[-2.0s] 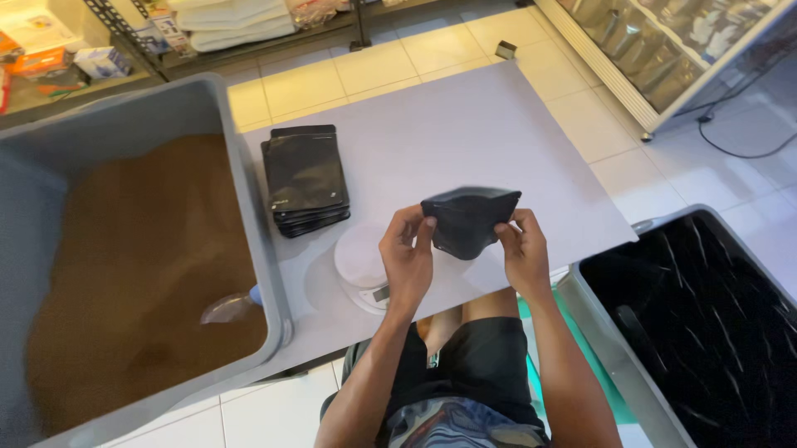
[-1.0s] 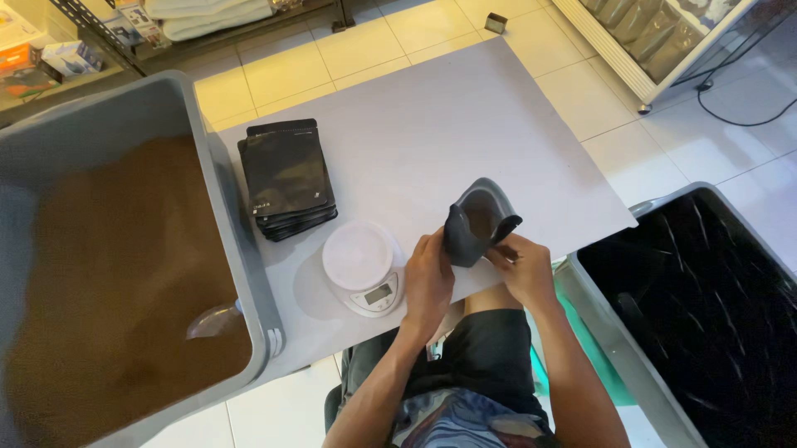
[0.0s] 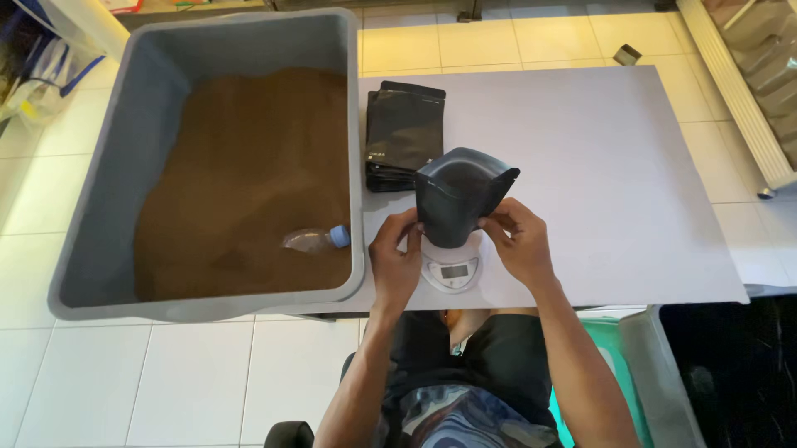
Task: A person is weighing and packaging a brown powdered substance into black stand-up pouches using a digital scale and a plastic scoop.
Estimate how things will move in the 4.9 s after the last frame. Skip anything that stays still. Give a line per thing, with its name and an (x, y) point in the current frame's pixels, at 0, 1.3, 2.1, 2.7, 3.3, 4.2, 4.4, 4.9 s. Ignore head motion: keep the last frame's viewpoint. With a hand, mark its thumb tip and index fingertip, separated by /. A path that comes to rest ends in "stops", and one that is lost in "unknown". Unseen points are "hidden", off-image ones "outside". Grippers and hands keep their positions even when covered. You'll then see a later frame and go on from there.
black stand-up pouch with brown powder: (461, 197) (460, 211) (422, 201) (402, 201) (392, 203) (386, 202) (387, 200) (419, 188)
left hand: (415, 224)/(420, 211) (402, 236)/(399, 217) (396, 227)/(403, 222) (395, 235)/(374, 201) (396, 233)/(375, 202) (401, 229)/(372, 201) (400, 233)/(367, 203) (404, 227)/(391, 199)
right hand: (477, 220)/(479, 214) (499, 228)/(499, 222) (449, 255)/(485, 202) (450, 232)/(477, 160) (442, 229)/(458, 158) (437, 224)/(451, 155) (445, 225)/(459, 158) (452, 248)/(468, 200)

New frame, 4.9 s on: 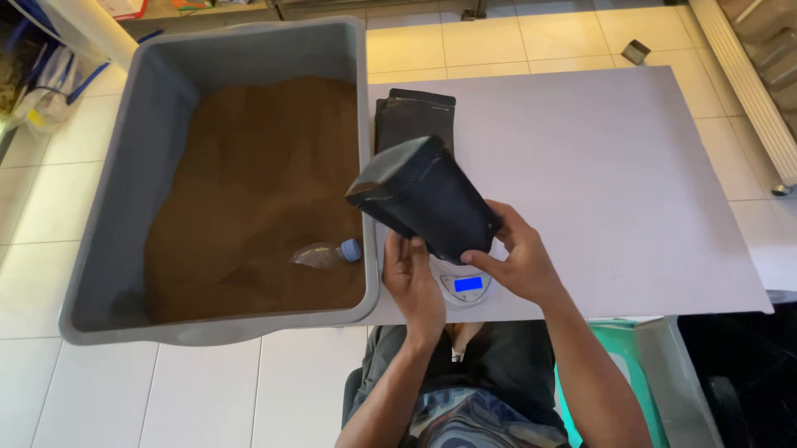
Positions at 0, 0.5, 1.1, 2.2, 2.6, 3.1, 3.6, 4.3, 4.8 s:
black stand-up pouch with brown powder: (427, 199) (479, 225) (477, 223) (478, 217) (478, 226) (436, 212) (399, 232) (406, 217) (463, 209)
left hand: (413, 240)/(400, 212) (436, 236)/(443, 215) (414, 240)/(417, 212) (438, 249)/(433, 222) (445, 243)/(445, 233) (424, 253)/(409, 224) (405, 274)/(385, 230) (417, 265)/(381, 236) (444, 245)/(420, 205)
right hand: (463, 260)/(477, 210) (476, 264)/(491, 222) (517, 237)/(502, 221) (494, 249)/(499, 225) (503, 245)/(502, 245) (470, 276)/(536, 214) (452, 262)/(475, 192) (461, 255)/(482, 206) (460, 254)/(478, 212)

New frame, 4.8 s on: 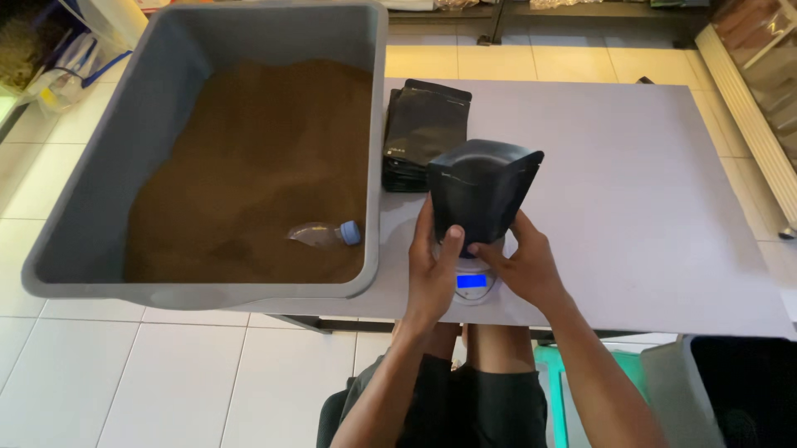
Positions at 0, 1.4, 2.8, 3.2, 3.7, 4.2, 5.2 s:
black stand-up pouch with brown powder: (479, 195) (483, 205) (620, 260) (613, 277) (617, 278) (634, 285) (626, 285)
left hand: (459, 223)/(435, 182) (412, 238)/(417, 216) (575, 254)/(582, 248) (581, 251)/(586, 250) (621, 278)/(614, 264) (650, 286)/(651, 260) (620, 270)/(623, 257)
right hand: (471, 246)/(492, 204) (532, 225)/(518, 202) (632, 282)/(631, 273) (655, 276)/(652, 278) (627, 278)/(637, 269) (644, 279)/(655, 272) (652, 273)/(666, 274)

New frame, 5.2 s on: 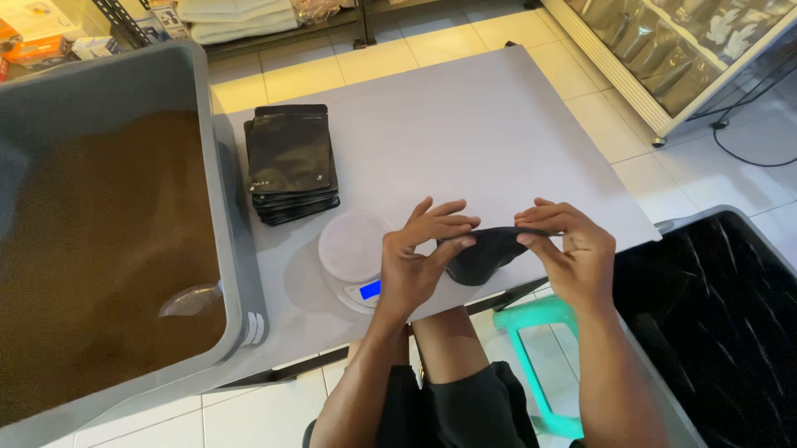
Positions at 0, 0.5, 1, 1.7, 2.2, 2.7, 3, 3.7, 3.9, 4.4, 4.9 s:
black stand-up pouch with brown powder: (486, 251) (483, 251) (485, 251) (485, 249) (486, 251) (523, 247) (645, 273) outside (784, 335) outside (775, 378)
left hand: (476, 240)/(474, 228) (498, 238)/(492, 226) (472, 237)/(470, 231) (484, 236)/(477, 228) (490, 245)/(483, 225) (511, 239)/(512, 224) (624, 262)/(630, 245) (740, 320)/(790, 288) (736, 322)/(769, 279) (699, 304)/(688, 311) (716, 303)/(689, 314)
right hand: (510, 232)/(521, 228) (485, 240)/(497, 228) (514, 233)/(525, 228) (499, 236)/(510, 225) (494, 237)/(504, 227) (516, 261)/(520, 230) (626, 286)/(633, 262) (754, 356)/(769, 341) (755, 351)/(766, 337) outside (796, 397)/outside

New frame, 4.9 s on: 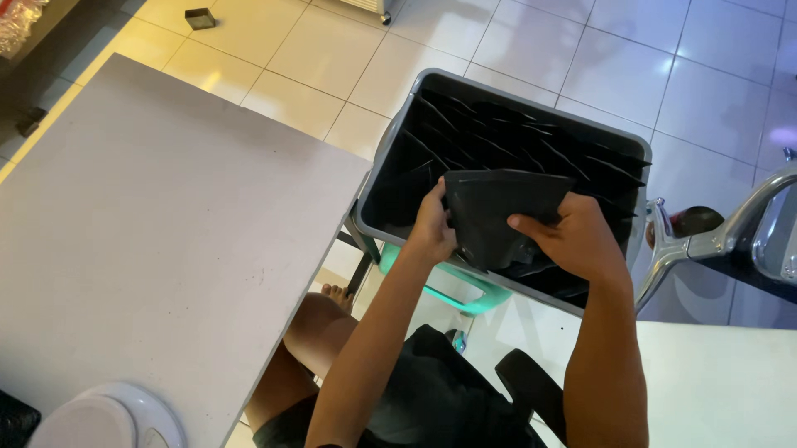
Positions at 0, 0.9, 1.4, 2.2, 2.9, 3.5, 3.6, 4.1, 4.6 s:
black stand-up pouch with brown powder: (501, 215) (495, 235) (497, 228) (433, 291) hidden hidden hidden hidden hidden
empty black stand-up pouch: outside outside outside outside outside outside outside (60, 376) (10, 440)
left hand: (446, 175)/(449, 187) (448, 168)/(460, 175) (465, 169)/(468, 162) (206, 295)/(194, 262) outside outside outside outside outside
right hand: (516, 222)/(517, 206) (504, 221)/(498, 201) (514, 201)/(519, 178) (240, 289)/(220, 261) outside outside outside outside outside

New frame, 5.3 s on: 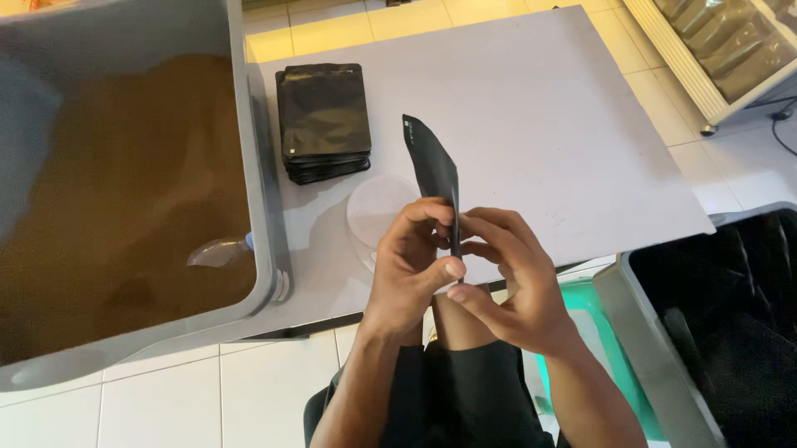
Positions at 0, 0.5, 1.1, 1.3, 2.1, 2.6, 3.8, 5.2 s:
empty black stand-up pouch: (436, 180) (437, 164) (409, 199) (406, 220) (441, 187) (446, 200) (468, 177) outside
clear plastic bottle scoop with blue cap: (222, 251) (222, 251) (222, 251) (222, 251) (222, 251) (222, 251) (222, 251) (190, 237)
left hand: (463, 266)/(447, 216) (478, 238)/(482, 215) (485, 247)/(459, 219) (482, 256)/(463, 230) (511, 266)/(527, 217) (394, 197)/(339, 162) (430, 209)/(350, 191) (37, 255)/outside
right hand: (446, 287)/(460, 217) (493, 231)/(490, 222) (487, 236)/(485, 243) (493, 243)/(490, 252) (510, 277)/(503, 240) (502, 272)/(495, 204) (557, 216)/(541, 193) (218, 245)/(219, 223)

